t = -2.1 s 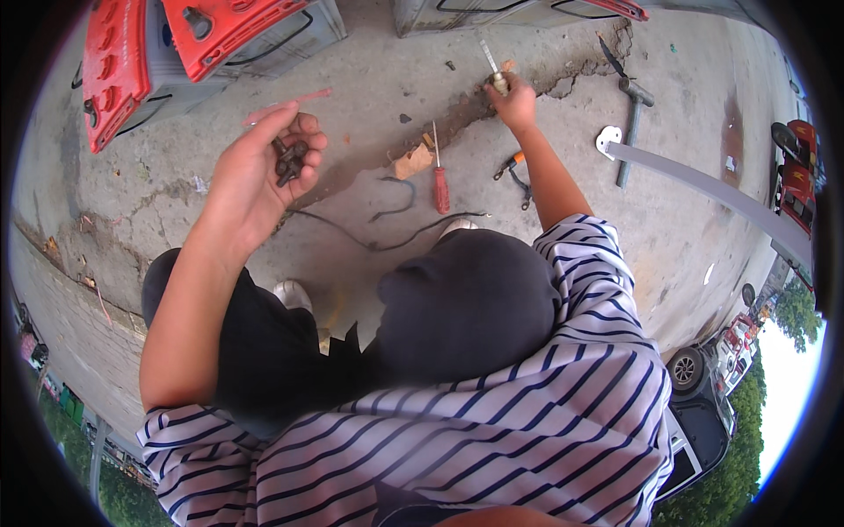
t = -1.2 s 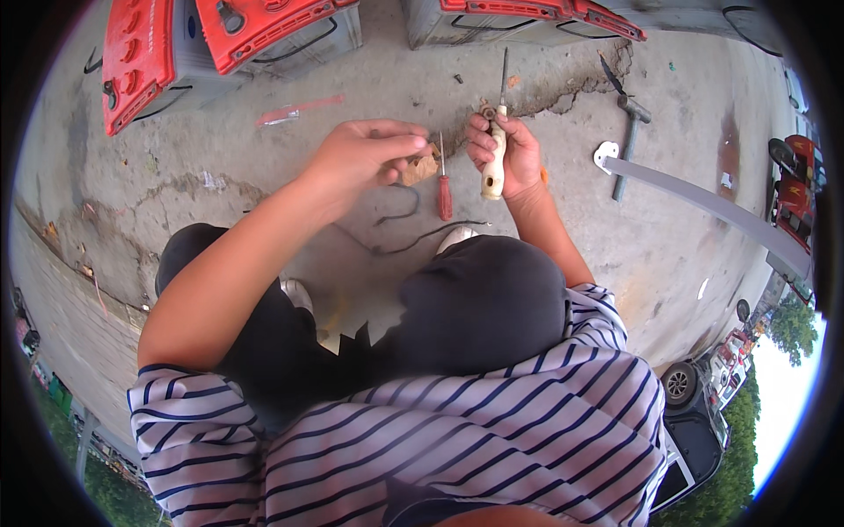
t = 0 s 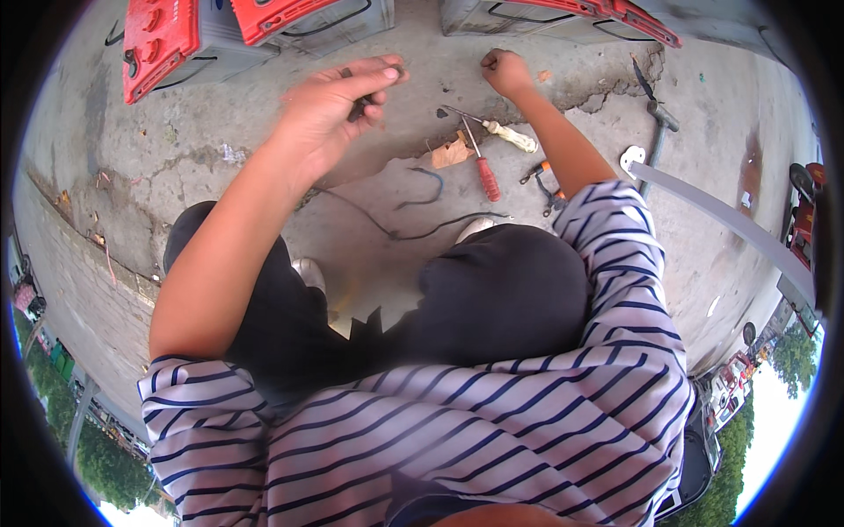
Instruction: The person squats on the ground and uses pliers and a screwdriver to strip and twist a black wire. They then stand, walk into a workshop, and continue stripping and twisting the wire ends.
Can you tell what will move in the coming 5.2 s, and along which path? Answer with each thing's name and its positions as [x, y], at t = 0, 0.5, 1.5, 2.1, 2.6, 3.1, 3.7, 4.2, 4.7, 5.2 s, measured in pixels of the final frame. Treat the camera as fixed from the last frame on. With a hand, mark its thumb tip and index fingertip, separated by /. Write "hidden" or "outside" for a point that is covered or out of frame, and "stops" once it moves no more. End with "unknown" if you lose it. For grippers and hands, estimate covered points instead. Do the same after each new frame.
handful of dark nuts and bolts: [359, 108] [451, 160] hidden [514, 197] [513, 199] [507, 197] [511, 202] [513, 208] [504, 208] [499, 211]
small metal bolt with washer: [491, 62] [517, 130] [544, 229] [547, 224] [549, 227] [545, 222] [550, 230] stops
left hand: [398, 75]/[401, 68] [494, 142]/[504, 135] [540, 228]/[541, 214] [545, 225]/[546, 210] [545, 229]/[545, 212] [538, 229]/[542, 210] [548, 234]/[549, 216] [550, 244]/[555, 221] [545, 246]/[552, 223] [535, 243]/[552, 220]
right hand: [482, 69]/[484, 60] [536, 141]/[533, 121] [549, 242]/[549, 233] [549, 239]/[555, 233] [552, 241]/[549, 233] [550, 236]/[546, 227] [552, 241]/[557, 228] [554, 250]/[556, 237] [550, 248]/[561, 240] [567, 240]/[538, 234]

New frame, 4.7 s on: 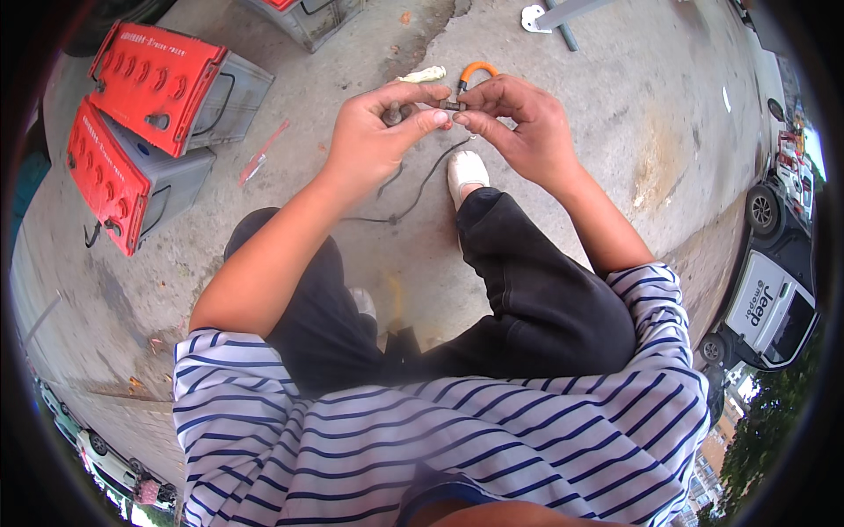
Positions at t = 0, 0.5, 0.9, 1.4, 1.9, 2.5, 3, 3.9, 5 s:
white-handled file: [413, 78] [413, 78] [413, 78] [413, 78] [413, 78] [413, 78] [413, 78] [413, 78] [397, 58]
red-handled screwdriver: hidden hidden hidden hidden hidden [418, 114] [418, 114] [418, 114] [437, 119]
long black wire: [393, 219] [393, 219] [393, 219] [393, 219] [393, 219] [393, 219] [383, 222] [363, 175] [320, 191]
handful of dark nuts and bolts: [393, 116] [389, 120] [391, 124] [379, 114] [355, 110] [219, 164] hidden hidden hidden
small metal bolt with washer: [452, 105] [450, 103] [451, 108] [433, 98] hidden hidden hidden hidden hidden
left hand: [447, 114]/[446, 96] [439, 119]/[437, 92] [445, 126]/[438, 98] [427, 106]/[423, 94] [402, 108]/[390, 90] [206, 120]/[234, 120] [318, 204]/[325, 218] [367, 178]/[370, 186] [314, 184]/[324, 189]
right hand: [467, 117]/[472, 104] [465, 96]/[450, 115] [474, 99]/[453, 111] [452, 97]/[442, 103] [410, 85]/[388, 98] [391, 166]/[402, 158] [392, 155]/[394, 147] [383, 169]/[389, 169] [414, 100]/[412, 89]

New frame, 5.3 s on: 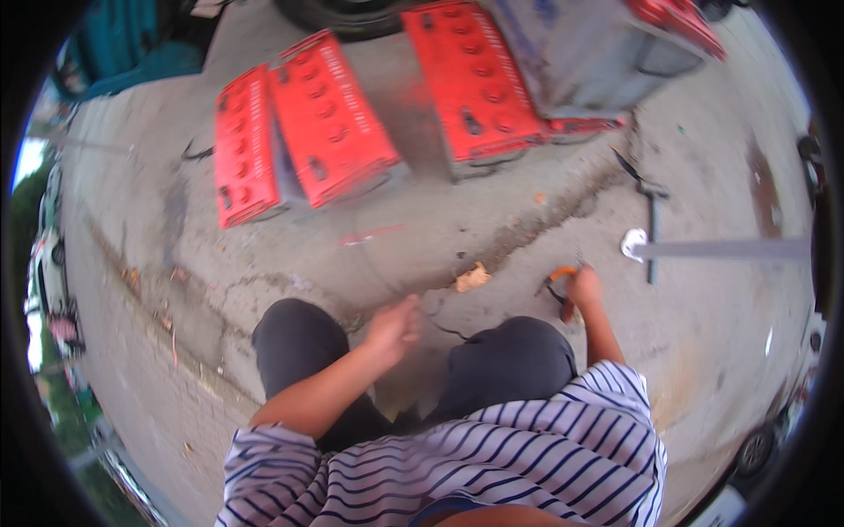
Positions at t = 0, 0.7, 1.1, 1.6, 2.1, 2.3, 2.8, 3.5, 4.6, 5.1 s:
white-handled file: [528, 270] [581, 310] [583, 283] [572, 254] [567, 360] [544, 465] outside hidden hidden hidden
red-handled screwdriver: [568, 306] [569, 318] [569, 294] [562, 281] [503, 393] [509, 490] outside hidden hidden hidden
orange battery cable: [567, 270] [567, 270] [569, 240] [548, 201] [423, 292] [399, 286] outside hidden hidden hidden
long black wire: [417, 310] [429, 309] [440, 304] [443, 295] [389, 362] [340, 433] [220, 523] hidden hidden hidden
left hand: [415, 297]/[416, 307] [421, 298]/[422, 306] [439, 297]/[440, 306] [456, 296]/[458, 306] [402, 356]/[410, 377] [347, 423]/[358, 443] [218, 519]/outside outside unknown
right hand: [572, 276]/[578, 269] [564, 291]/[578, 297] [569, 263]/[569, 264] [551, 241]/[554, 241] [476, 328]/[486, 311] [470, 364]/[486, 356] [229, 512]/[258, 509] unknown

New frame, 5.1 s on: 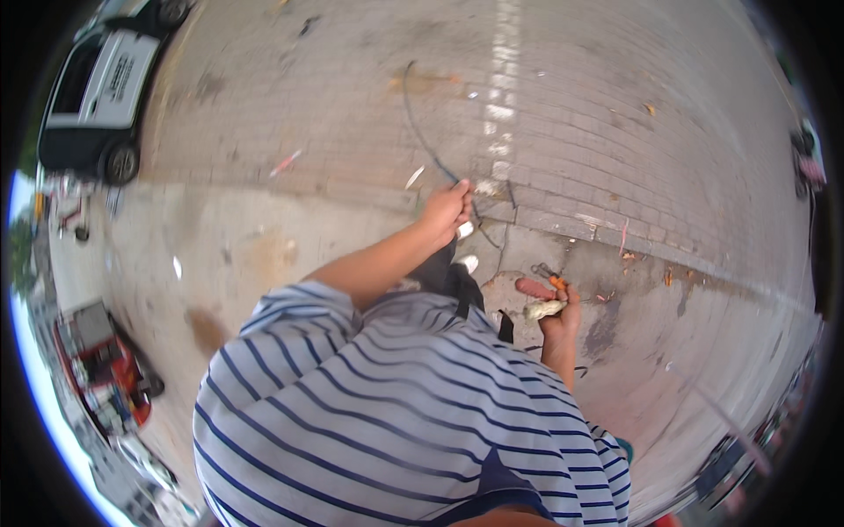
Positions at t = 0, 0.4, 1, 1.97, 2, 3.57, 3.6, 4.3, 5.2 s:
white-handled file: [553, 307] [550, 296] [539, 294] [550, 363] [552, 363] [496, 312] [494, 311] [457, 271] [439, 267]
red-handled screwdriver: [539, 290] [536, 282] [533, 278] [559, 349] [562, 349] [504, 324] [503, 324] [464, 287] [446, 287]
orange battery cable: [561, 287] [555, 272] [564, 283] [565, 368] [567, 368] [476, 330] [473, 330] [434, 280] [421, 274]
long black wire: [458, 183] [450, 207] [482, 189] [617, 233] [618, 231] [635, 348] [633, 351] [601, 359] [590, 367]
left hand: [469, 181]/[474, 191] [461, 208]/[469, 218] [486, 184]/[489, 194] [625, 223]/[621, 234] [625, 221]/[622, 232] [631, 357]/[629, 356] [629, 358]/[627, 357] [604, 368]/[603, 366] [594, 376]/[588, 374]
right hand: [571, 285]/[562, 279] [568, 266]/[555, 261] [571, 283]/[564, 277] [567, 376]/[569, 369] [570, 376]/[571, 370] [460, 331]/[476, 338] [458, 331]/[474, 337] [420, 275]/[432, 286] [406, 268]/[417, 281]

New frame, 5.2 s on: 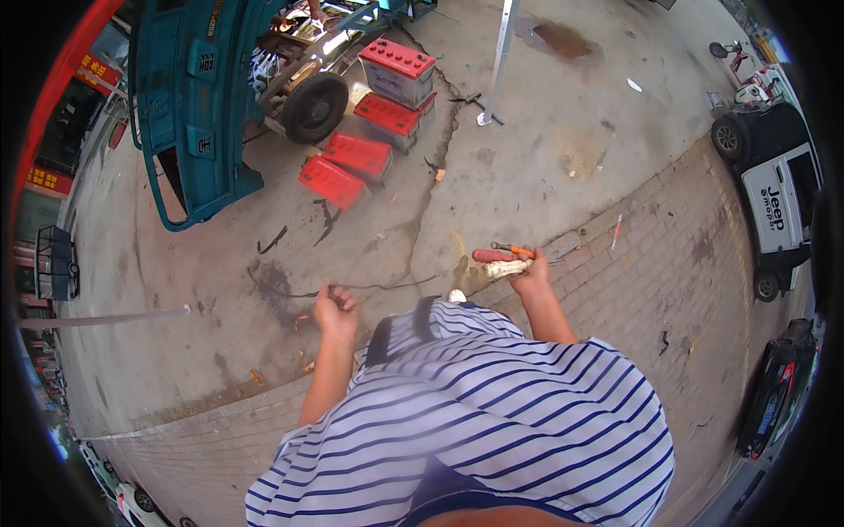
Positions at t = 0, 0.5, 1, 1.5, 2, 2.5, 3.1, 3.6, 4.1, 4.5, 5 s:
white-handled file: [516, 266] [511, 268] [498, 281] [504, 283] [422, 251] [276, 268] [178, 272] [148, 256] [131, 228] [112, 210] [114, 181]
red-handled screwdriver: [498, 256] [494, 257] [485, 270] [487, 273] [401, 251] [267, 277] [176, 281] [147, 261] [131, 231] [112, 213] [115, 182]
orange battery cable: [525, 252] [521, 254] [510, 267] [510, 265] [413, 231] [264, 257] [170, 265] [144, 247] [131, 220] [112, 203] [116, 173]
long black wire: [336, 289] [332, 281] [337, 274] [339, 287] [282, 356] [228, 391] [173, 365] [133, 307] [110, 268] [102, 264] [93, 210]
left hand: [323, 284]/[333, 283] [319, 277]/[328, 276] [322, 269]/[331, 268] [321, 283]/[329, 283] [274, 357]/[277, 354] [224, 395]/[224, 389] [171, 373]/[170, 368] [132, 307]/[132, 304] [108, 273]/[108, 270] [99, 269]/[99, 265] [90, 214]/[90, 211]
right hand: [538, 249]/[525, 246] [533, 251]/[521, 249] [524, 262]/[511, 261] [522, 261]/[509, 262] [422, 220]/[408, 228] [267, 244]/[258, 261] [170, 256]/[168, 266] [144, 240]/[143, 246] [131, 213]/[130, 219] [112, 199]/[112, 201] [117, 168]/[116, 171]

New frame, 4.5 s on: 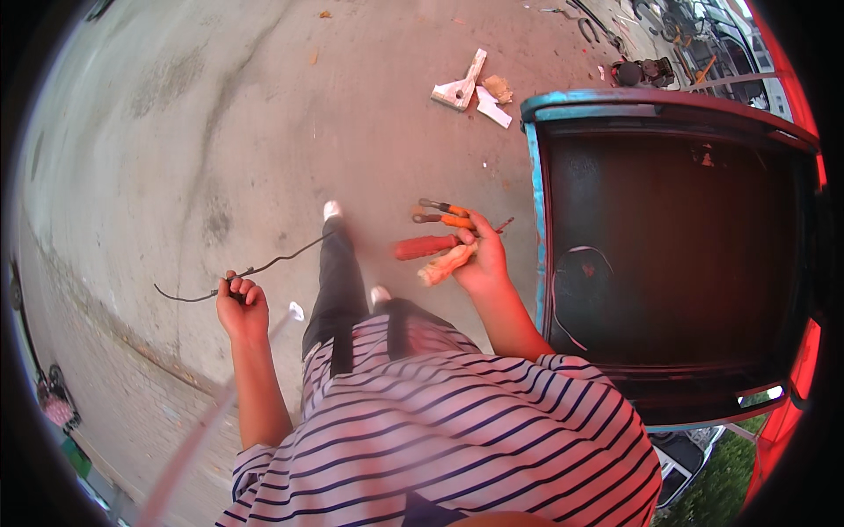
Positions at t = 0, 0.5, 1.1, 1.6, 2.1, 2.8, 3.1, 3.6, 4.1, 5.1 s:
white-handled file: [458, 257] [480, 128] outside outside outside outside outside outside outside hidden
red-handled screwdriver: [437, 244] [464, 114] outside outside outside outside outside outside outside hidden
orange battery cable: [460, 217] [491, 106] outside outside outside outside outside outside outside hidden
long black wire: [244, 275] [280, 24] outside outside outside outside outside outside outside hidden
left hand: [221, 277]/[230, 271] [256, 21]/[264, 16] outside outside outside outside outside outside outside unknown
right hand: [475, 215]/[464, 213] [503, 102]/[494, 101] outside outside outside outside outside outside outside unknown

